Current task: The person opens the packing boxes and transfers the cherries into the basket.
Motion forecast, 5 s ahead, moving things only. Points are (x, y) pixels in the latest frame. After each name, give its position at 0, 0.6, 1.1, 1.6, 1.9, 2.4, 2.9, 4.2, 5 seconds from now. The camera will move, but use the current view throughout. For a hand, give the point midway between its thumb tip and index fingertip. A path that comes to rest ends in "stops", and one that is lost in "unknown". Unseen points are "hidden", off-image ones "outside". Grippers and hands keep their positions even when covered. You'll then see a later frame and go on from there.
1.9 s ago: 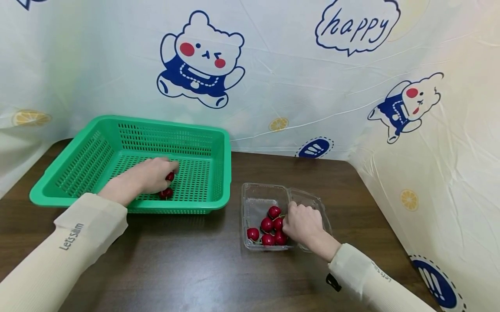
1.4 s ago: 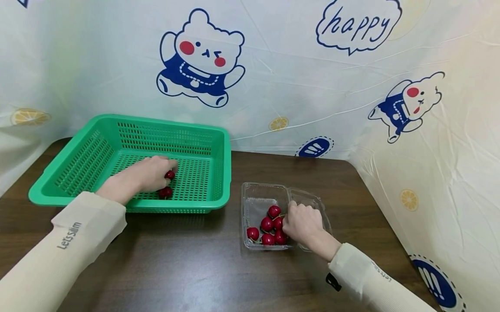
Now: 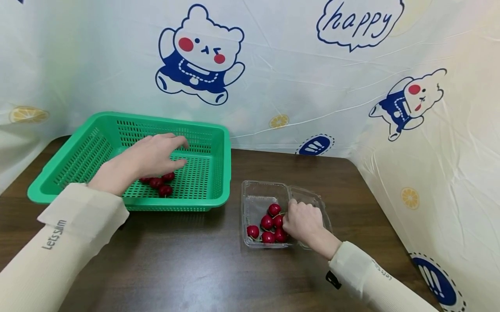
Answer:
left hand: (180, 156) (205, 158) (232, 170) (256, 188) (262, 197) (269, 214) (270, 218) (262, 217) (262, 214)

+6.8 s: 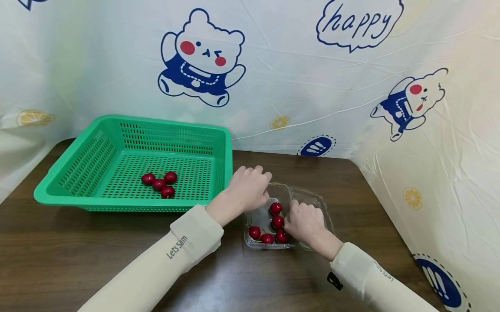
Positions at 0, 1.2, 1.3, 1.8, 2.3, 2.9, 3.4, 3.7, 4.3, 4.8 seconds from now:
red cherry: hidden hidden hidden (210, 163) (185, 158) (166, 159) (161, 162) (161, 165) (159, 167) (161, 157)
left hand: (258, 187) (232, 165) (229, 164) (202, 163) (178, 159) (161, 162) (156, 167) stops

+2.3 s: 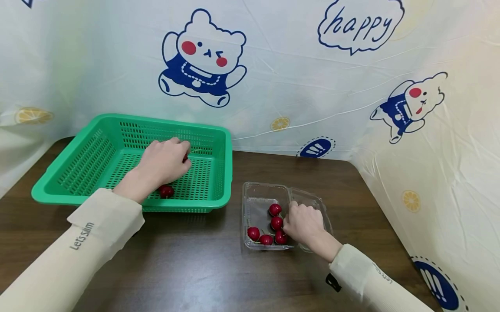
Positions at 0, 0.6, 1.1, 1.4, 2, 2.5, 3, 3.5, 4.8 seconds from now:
red cherry: (185, 158) (166, 159) (161, 162) (161, 165) (159, 167) (161, 157) (159, 153) stops
left hand: (178, 159) (161, 162) (155, 167) (156, 170) (156, 170) (155, 168) (155, 168) (158, 162) (207, 155)

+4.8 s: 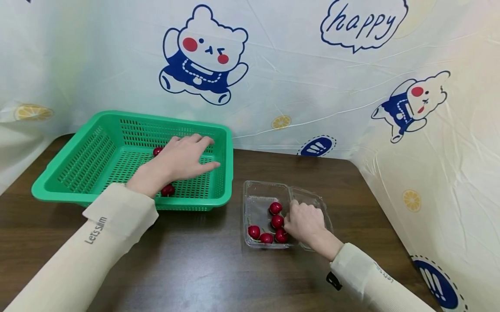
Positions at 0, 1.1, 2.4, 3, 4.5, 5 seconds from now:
left hand: (208, 153) (263, 185) (273, 207) (269, 208) (263, 210) (264, 210)

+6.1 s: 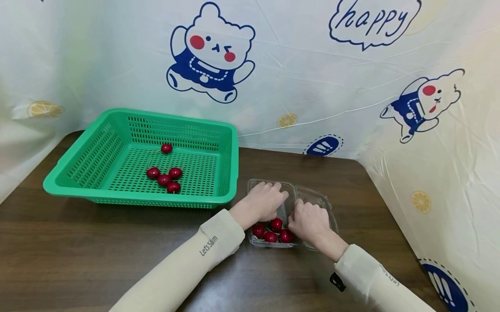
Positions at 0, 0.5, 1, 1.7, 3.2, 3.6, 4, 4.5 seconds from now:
left hand: (273, 204) (272, 197) (269, 185) (258, 171) (195, 156) (183, 158) (174, 156) (163, 161)

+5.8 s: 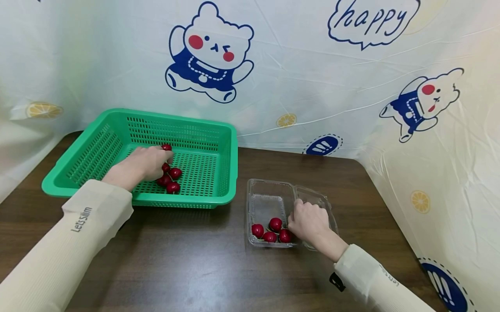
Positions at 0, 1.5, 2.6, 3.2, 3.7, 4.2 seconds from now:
left hand: (157, 167) (171, 153) (234, 164) (255, 197) (263, 213) (261, 223)

